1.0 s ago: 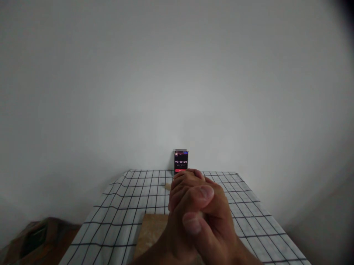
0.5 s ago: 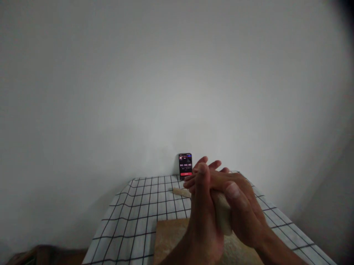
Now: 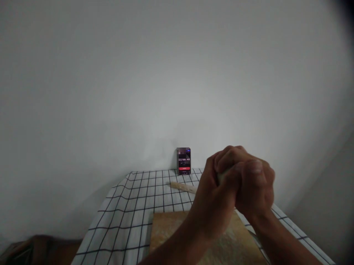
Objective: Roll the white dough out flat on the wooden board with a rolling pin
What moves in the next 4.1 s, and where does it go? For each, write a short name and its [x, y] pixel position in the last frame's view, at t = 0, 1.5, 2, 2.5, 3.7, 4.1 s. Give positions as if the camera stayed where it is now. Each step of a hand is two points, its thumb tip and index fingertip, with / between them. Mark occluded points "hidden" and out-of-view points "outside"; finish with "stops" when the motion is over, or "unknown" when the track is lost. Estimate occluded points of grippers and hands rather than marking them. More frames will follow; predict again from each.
white dough ball: [228, 179] hidden hidden hidden hidden [214, 162]
left hand: [246, 163]/[240, 156] [253, 161]/[250, 169] [244, 162]/[246, 165] [249, 165]/[248, 163] unknown
right hand: [248, 162]/[229, 185] [257, 146]/[243, 176] [251, 144]/[222, 157] [241, 144]/[230, 162] unknown

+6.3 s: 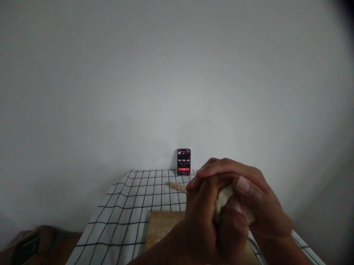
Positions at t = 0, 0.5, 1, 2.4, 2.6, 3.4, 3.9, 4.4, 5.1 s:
white dough ball: [228, 204] [220, 179] [216, 182] hidden [160, 154] [201, 227] [198, 229] [196, 233] [197, 237]
wooden rolling pin: [181, 188] [181, 188] [181, 188] [181, 188] [181, 188] [196, 190] [199, 184] stops
left hand: [236, 200]/[247, 181] [201, 153]/[220, 150] [206, 160]/[217, 166] unknown
right hand: [240, 184]/[200, 178] [245, 140]/[209, 140] [219, 148]/[198, 156] [209, 156]/[207, 128] [187, 181]/[184, 138] [207, 196]/[206, 190] [208, 192]/[208, 191] [209, 193]/[210, 191] [208, 191]/[211, 192]

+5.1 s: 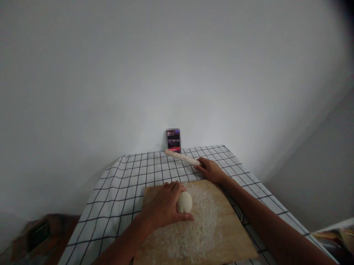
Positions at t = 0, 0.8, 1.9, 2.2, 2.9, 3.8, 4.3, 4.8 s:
white dough ball: [184, 202] [184, 201] [183, 201] [183, 201] [187, 206] [192, 215] [189, 207] [186, 208]
wooden rolling pin: [188, 160] [188, 160] [187, 161] [187, 160] [190, 161] [189, 163] [190, 162] [202, 147]
left hand: [196, 226]/[186, 195] [197, 222]/[192, 191] [188, 221]/[189, 184] [183, 221]/[184, 191] [194, 227]/[196, 197] [203, 230]/[204, 210] [200, 214]/[206, 202] [166, 186]/[169, 188]
right hand: [195, 166]/[198, 168] [194, 167]/[198, 168] [194, 168]/[199, 169] [194, 168]/[198, 168] [195, 168]/[199, 169] [196, 169]/[200, 171] [195, 169]/[199, 170] [208, 156]/[214, 157]

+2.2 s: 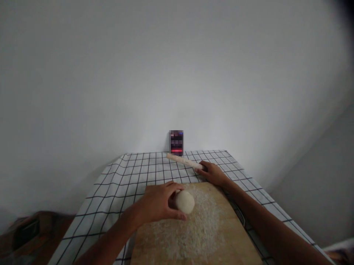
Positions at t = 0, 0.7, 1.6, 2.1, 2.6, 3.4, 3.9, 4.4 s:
white dough ball: [184, 202] [188, 207] [193, 216] [190, 207] [187, 208] stops
wooden rolling pin: [189, 163] [191, 164] [191, 165] [192, 165] [206, 149] [187, 196] [186, 199] [188, 200]
left hand: [184, 221]/[186, 191] [195, 229]/[198, 198] [204, 232]/[206, 212] [202, 216]/[208, 204] [171, 181]/[173, 184] [168, 189]/[173, 190] stops
right hand: [196, 171]/[200, 171] [197, 171]/[200, 172] [198, 171]/[201, 173] [197, 171]/[200, 173] [211, 158]/[217, 159] [196, 202]/[211, 202] [202, 185]/[210, 200] [205, 188]/[211, 204]

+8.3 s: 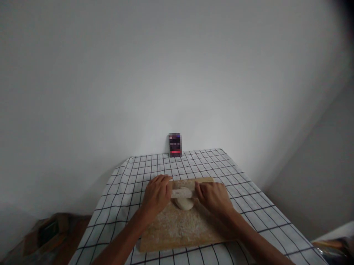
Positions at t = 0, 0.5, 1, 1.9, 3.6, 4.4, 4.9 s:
wooden rolling pin: [183, 193] [184, 188] [184, 185] [184, 187] [187, 196] [187, 204] [188, 218]
right hand: [196, 182]/[201, 195] [195, 176]/[201, 187] [194, 175]/[199, 185] [196, 175]/[201, 186] [200, 186]/[205, 199] [201, 189]/[206, 204] [202, 200]/[210, 217]

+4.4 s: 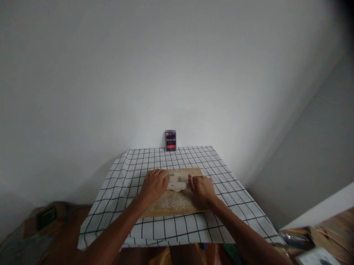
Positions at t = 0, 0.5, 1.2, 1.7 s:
wooden rolling pin: [178, 185] [177, 196] [177, 205] [184, 174]
left hand: [165, 177]/[169, 172] [165, 185]/[169, 173] [180, 188]/[178, 173] [154, 164]/[160, 160]
right hand: [189, 174]/[193, 186] [190, 182]/[195, 196] [192, 184]/[200, 198] [198, 170]/[202, 186]

